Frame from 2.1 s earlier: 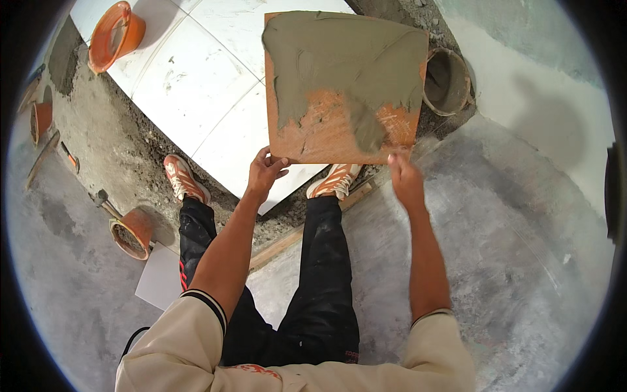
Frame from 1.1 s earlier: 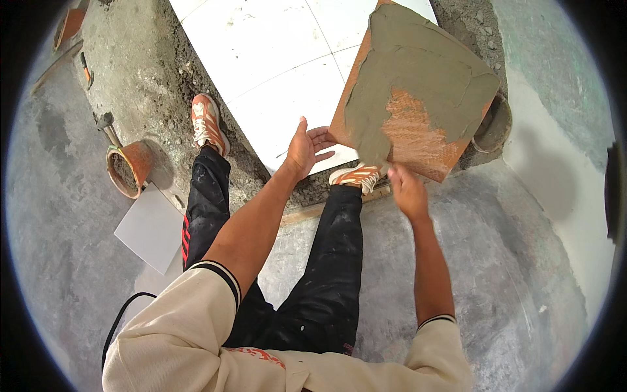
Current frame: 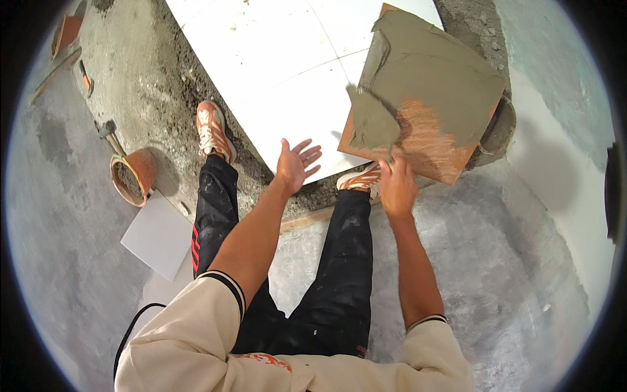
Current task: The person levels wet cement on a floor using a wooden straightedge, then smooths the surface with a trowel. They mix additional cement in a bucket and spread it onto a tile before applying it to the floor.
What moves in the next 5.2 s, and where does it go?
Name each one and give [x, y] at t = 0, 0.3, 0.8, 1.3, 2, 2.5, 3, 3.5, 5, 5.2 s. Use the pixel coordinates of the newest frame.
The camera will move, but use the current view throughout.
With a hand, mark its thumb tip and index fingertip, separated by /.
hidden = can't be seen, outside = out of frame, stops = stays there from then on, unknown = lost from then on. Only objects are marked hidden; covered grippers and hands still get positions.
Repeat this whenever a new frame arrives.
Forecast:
metal trowel with wooden handle: [378, 129] [397, 87] [447, 166] [399, 144] [470, 142] [464, 148] [453, 161] [424, 154] [354, 153] [327, 185]
left hand: [284, 138]/[312, 140] [312, 135]/[336, 143] [317, 132]/[337, 142] [316, 134]/[336, 143] [326, 136]/[335, 141] [327, 137]/[336, 141] [327, 135]/[334, 140] [327, 135]/[339, 143] [322, 100]/[352, 126] [325, 100]/[355, 127]
right hand: [380, 162]/[392, 158] [382, 115]/[391, 122] [433, 181]/[424, 182] [397, 175]/[405, 171] [467, 165]/[456, 164] [466, 171]/[455, 172] [447, 185]/[440, 185] [422, 181]/[413, 184] [332, 158]/[342, 155] [311, 194]/[320, 192]

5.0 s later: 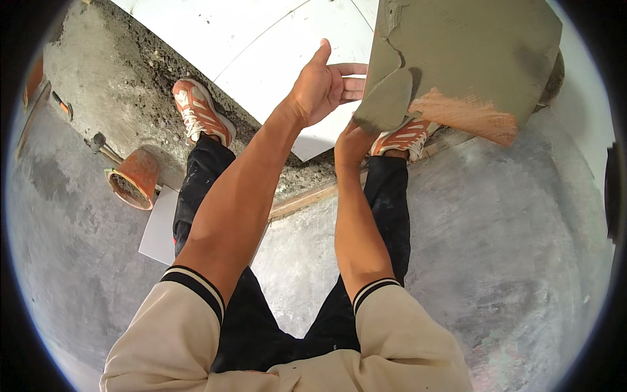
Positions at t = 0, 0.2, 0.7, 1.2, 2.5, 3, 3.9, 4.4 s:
metal trowel with wooden handle: [382, 106] [352, 150] [412, 131] [444, 96] [546, 116] [470, 147] [437, 142] [442, 132]
left hand: [325, 40]/[376, 71] [330, 40]/[380, 72] [316, 44]/[368, 71] [309, 48]/[350, 71] [291, 45]/[338, 73] [292, 32]/[334, 62] [316, 35]/[348, 63] [317, 34]/[351, 66]
right hand: [354, 116]/[366, 111] [333, 163]/[345, 160] [411, 181]/[417, 176] [454, 145]/[458, 142] [530, 143]/[527, 140] [456, 164]/[461, 164] [431, 174]/[421, 176] [427, 161]/[412, 163]

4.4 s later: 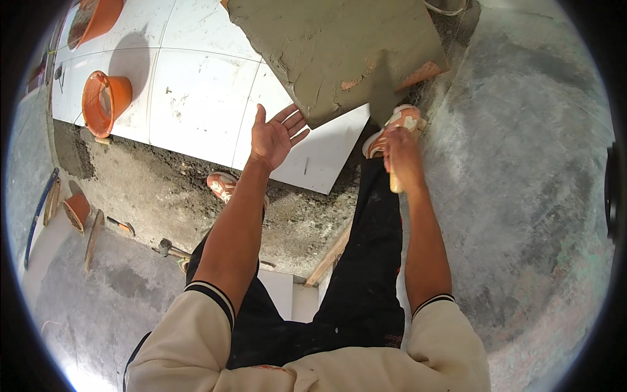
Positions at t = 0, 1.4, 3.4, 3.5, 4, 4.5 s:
metal trowel with wooden handle: [383, 104] [436, 97] [429, 97] [435, 94] [424, 96] [404, 69]
left hand: [259, 105]/[297, 108] [256, 108]/[292, 109] [250, 190]/[275, 191] [253, 187]/[277, 188] [253, 188]/[277, 189] [236, 201]/[261, 199]
right hand: [387, 132]/[382, 142] [441, 124]/[438, 127] [440, 118]/[434, 126] [439, 118]/[433, 128] [425, 116]/[413, 125] [412, 94]/[404, 106]

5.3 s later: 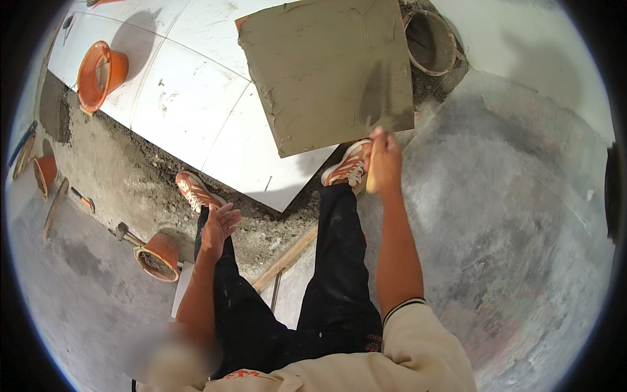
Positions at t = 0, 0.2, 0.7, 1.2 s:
metal trowel with wooden handle: [376, 106] [393, 71] [350, 128] [304, 127]
left hand: [211, 204]/[232, 205] [208, 205]/[230, 205] [205, 214]/[229, 212] [201, 216]/[224, 213]
right hand: [382, 127]/[375, 137] [396, 86]/[388, 98] [352, 152]/[344, 158] [322, 145]/[319, 155]

